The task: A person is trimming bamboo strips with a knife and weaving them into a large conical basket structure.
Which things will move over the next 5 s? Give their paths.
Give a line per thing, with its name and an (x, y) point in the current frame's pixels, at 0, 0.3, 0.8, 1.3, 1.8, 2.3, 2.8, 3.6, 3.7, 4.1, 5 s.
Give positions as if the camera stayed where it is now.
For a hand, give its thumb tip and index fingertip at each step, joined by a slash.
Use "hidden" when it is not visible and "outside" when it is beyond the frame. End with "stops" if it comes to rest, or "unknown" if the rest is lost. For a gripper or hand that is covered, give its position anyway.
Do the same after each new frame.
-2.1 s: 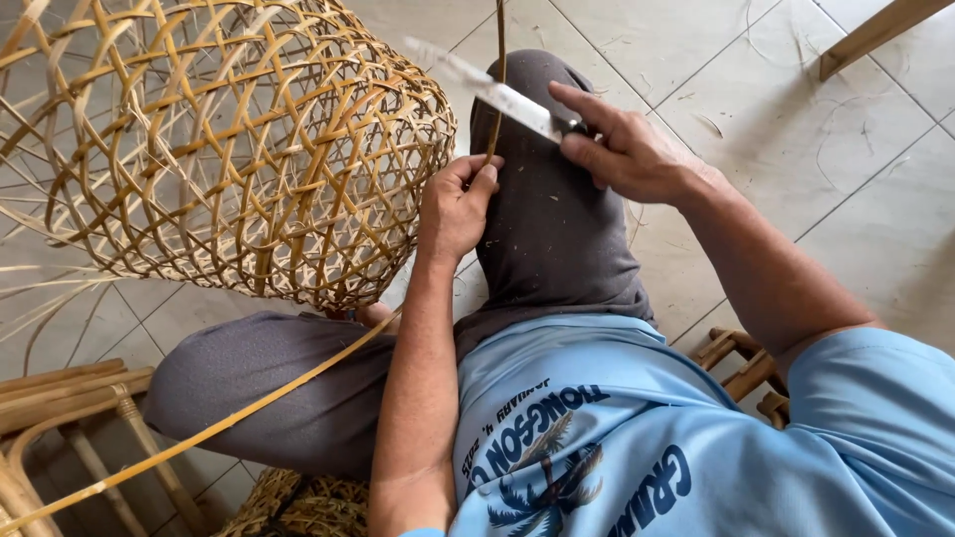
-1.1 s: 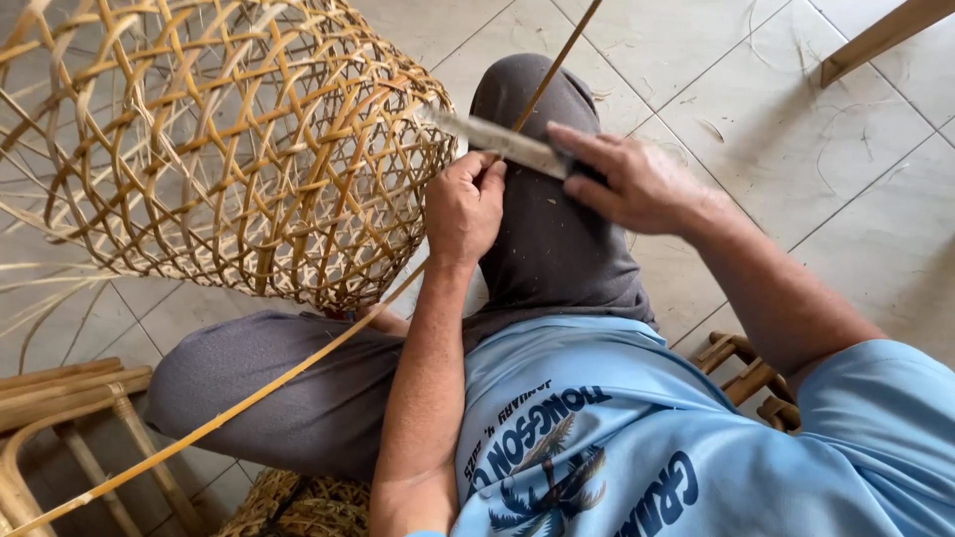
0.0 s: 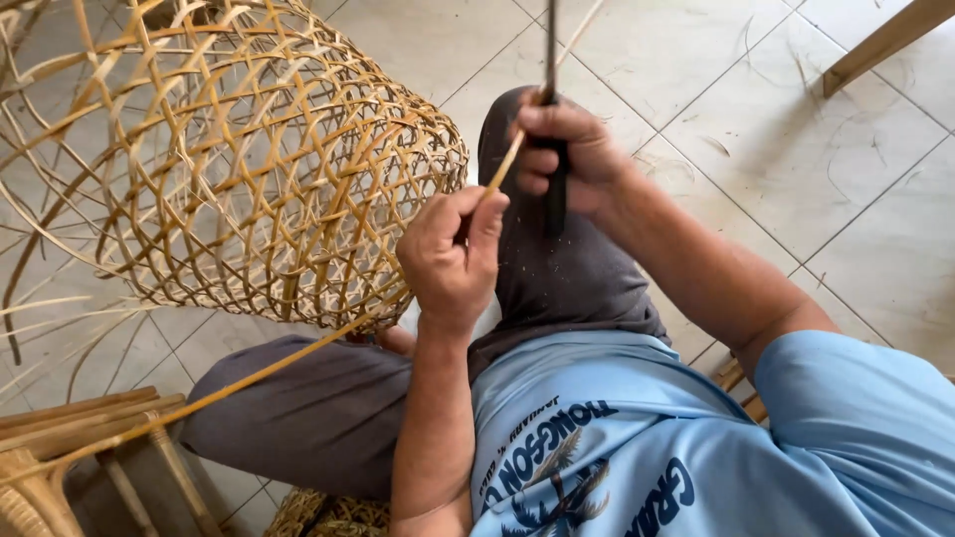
knife with black handle: (551, 90) (533, 109) (537, 129) (512, 189) (524, 162) (545, 129) (529, 157) (548, 123) (567, 97) (535, 157) (566, 127)
long thin bamboo strip: (373, 315) (363, 323) (363, 316) (386, 305) (415, 283) (404, 309) (406, 282) (400, 301) (393, 312) (383, 349) (364, 383)
left hand: (503, 198)/(492, 199) (482, 231)/(493, 223) (454, 207)/(459, 206) (480, 202)/(474, 209) (520, 181)/(512, 189) (496, 223)/(496, 212) (503, 184)/(497, 183) (489, 209)/(487, 209) (479, 223)/(478, 223) (466, 263)/(462, 256) (472, 280)/(471, 247)
right hand: (528, 114)/(527, 102) (523, 149)/(516, 129) (541, 154)/(517, 122) (558, 225)/(541, 194) (571, 189)/(560, 163) (570, 168)/(559, 151) (573, 182)/(558, 150) (591, 153)/(564, 133) (608, 124)/(582, 106) (586, 164)/(559, 148) (604, 155)/(583, 135)

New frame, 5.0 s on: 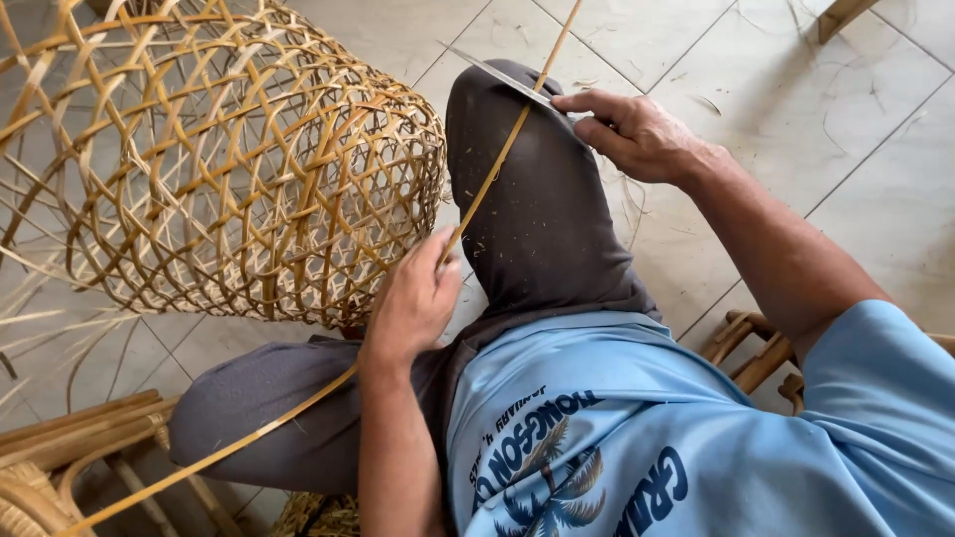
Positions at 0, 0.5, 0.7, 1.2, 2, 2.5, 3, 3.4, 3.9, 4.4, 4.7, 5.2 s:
knife with black handle: (540, 98) (541, 100) (512, 180) (540, 140) (536, 143) (493, 153) (492, 155) (502, 152) (550, 68) (519, 121) (550, 99) (514, 167)
long thin bamboo strip: (346, 376) (380, 340) (391, 339) (385, 354) (376, 379) (379, 362) (403, 346) (404, 344) (403, 347) (418, 299) (417, 304) (411, 307)
left hand: (451, 265)/(448, 230) (485, 201)/(483, 212) (494, 207)/(486, 216) (477, 230)/(474, 237) (508, 195)/(509, 179) (505, 165)/(523, 168) (507, 165)/(508, 173) (514, 161)/(508, 181) (504, 171)/(515, 168) (515, 176)/(514, 168) (515, 174)/(511, 178) (498, 174)/(494, 183)
right hand: (581, 126)/(559, 106) (570, 143)/(548, 119) (559, 185)/(535, 165) (573, 161)/(551, 142) (565, 154)/(526, 107) (545, 178)/(517, 117) (535, 180)/(511, 132) (551, 182)/(530, 133) (570, 119)/(576, 78) (548, 150)/(553, 136) (549, 122)/(559, 116) (561, 190)/(558, 150)

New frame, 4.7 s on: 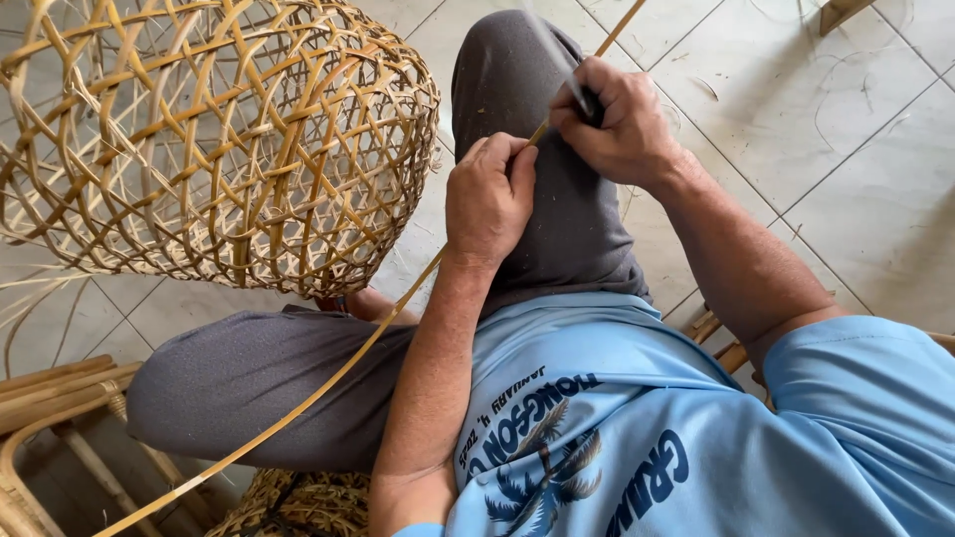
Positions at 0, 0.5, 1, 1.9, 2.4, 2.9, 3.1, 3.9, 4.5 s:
knife with black handle: (570, 78) (527, 148) (529, 153) (623, 67) (613, 7) (536, 51) (500, 108) (521, 142) (519, 148)
long thin bamboo strip: (415, 286) (409, 290) (387, 319) (441, 273) (427, 346) (461, 279) (542, 72) (547, 114) (543, 113)
left hand: (528, 156)/(524, 160) (511, 154)/(505, 164) (471, 203)/(470, 210) (422, 310)/(418, 310) (485, 236)/(468, 182) (528, 123)/(538, 124) (505, 143)/(512, 138) (520, 168)/(521, 159) (542, 168)/(538, 164)
right hand: (567, 103)/(579, 97) (576, 177)/(574, 134) (581, 157)/(566, 142) (628, 83)/(608, 80) (572, 53)/(578, 26) (570, 90)/(539, 70) (552, 140)/(535, 79) (564, 165)/(525, 111) (560, 175)/(532, 132)

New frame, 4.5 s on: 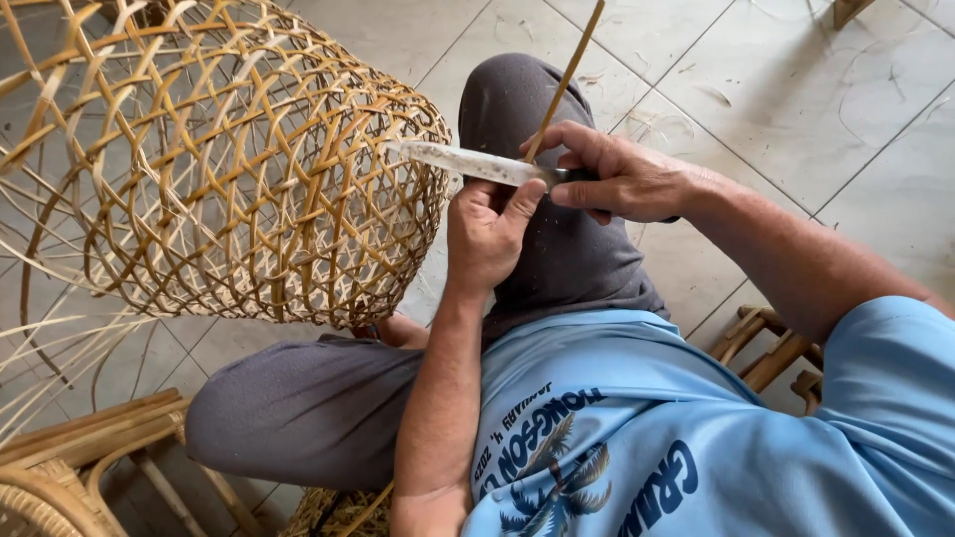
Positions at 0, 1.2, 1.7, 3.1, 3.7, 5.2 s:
knife with black handle: (519, 173) (587, 85) (703, 131) (502, 194) (628, 155) (3, 371)
long thin bamboo strip: (537, 140) (545, 167) (547, 164) (364, 493) (365, 513) (428, 428)
left hand: (540, 190)/(538, 186) (533, 198)/(536, 191) (535, 196)/(535, 189) (526, 209)/(532, 179) (521, 195)/(519, 208) outside/(39, 273)
right hand: (559, 194)/(530, 157) (604, 137)/(581, 111) (678, 97)/(645, 51) (549, 203)/(514, 166) (618, 87)/(592, 75) (582, 205)/(546, 177)

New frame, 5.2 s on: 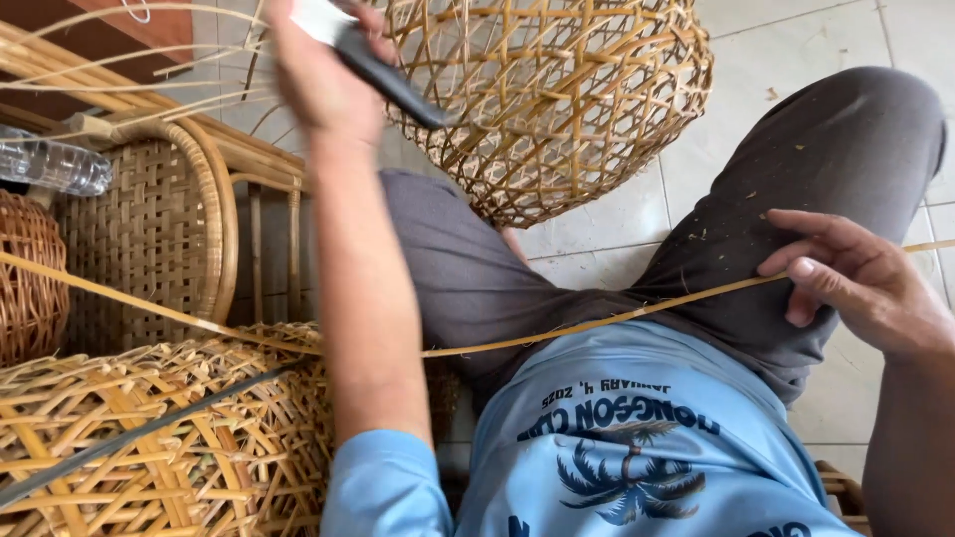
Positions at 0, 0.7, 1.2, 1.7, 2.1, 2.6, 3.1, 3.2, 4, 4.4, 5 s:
knife with black handle: (346, 42) (190, 138) (145, 166) (150, 218) (160, 311) stops
long thin bamboo strip: (492, 346) (498, 344) (496, 352) (501, 351) (492, 342) (574, 238) (668, 120) (730, 141) (529, 49) (482, 80) (569, 113)
left hand: (290, 1)/outside (182, 162)/(187, 130) (165, 213)/(145, 214) (233, 153)/(217, 156) (518, 122)/(527, 71) (610, 196)/(642, 155) (740, 243)/(784, 191) (692, 213)/(732, 128) (397, 60)/(391, 97) (430, 83)/(436, 80) (553, 119)/(564, 109)
right hand: (801, 270)/(781, 219) (793, 274)/(774, 226) (788, 279)/(765, 235) (776, 276)/(758, 231) (754, 290)/(746, 271) unknown

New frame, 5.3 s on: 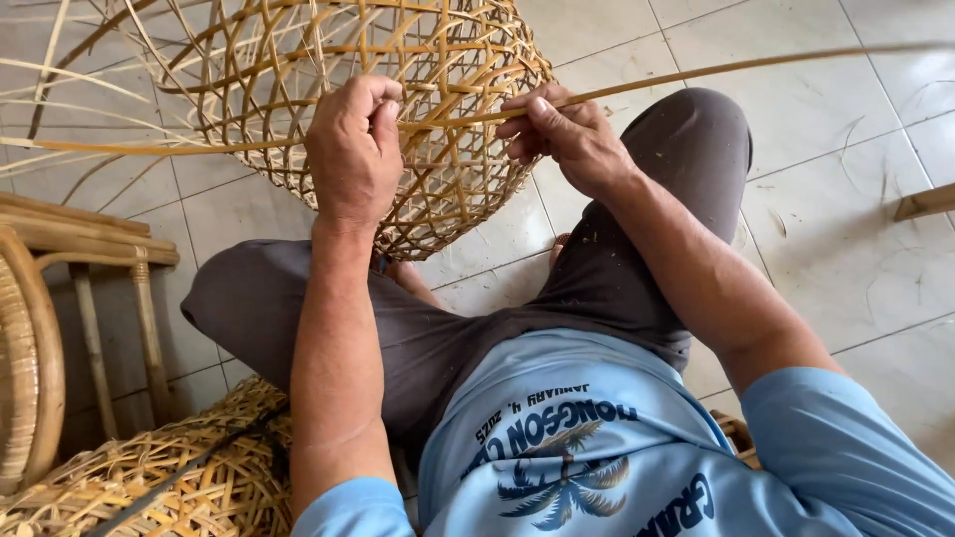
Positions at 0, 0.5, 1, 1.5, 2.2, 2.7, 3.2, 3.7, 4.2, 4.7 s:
long thin bamboo strip: (425, 125) (427, 148) (434, 167) (484, 155) (494, 142) (464, 125) (454, 129) (471, 133) (377, 162) (398, 134)
left hand: (392, 107)/(399, 92) (410, 103)/(403, 105) (408, 105)/(392, 109) (487, 159)/(485, 121) (467, 166)/(471, 139) (448, 141)/(449, 134) (436, 139)/(440, 133) (463, 135)/(464, 136) (357, 114)/(357, 101) (405, 152)/(403, 148)
right hand: (535, 104)/(509, 109) (512, 121)/(495, 131) (498, 149)/(484, 155) (506, 153)/(491, 163) (558, 111)/(539, 113) (578, 80)/(558, 86) (641, 46)/(642, 53) (563, 75)/(534, 84) (652, 28)/(621, 48) (633, 25)/(596, 39)

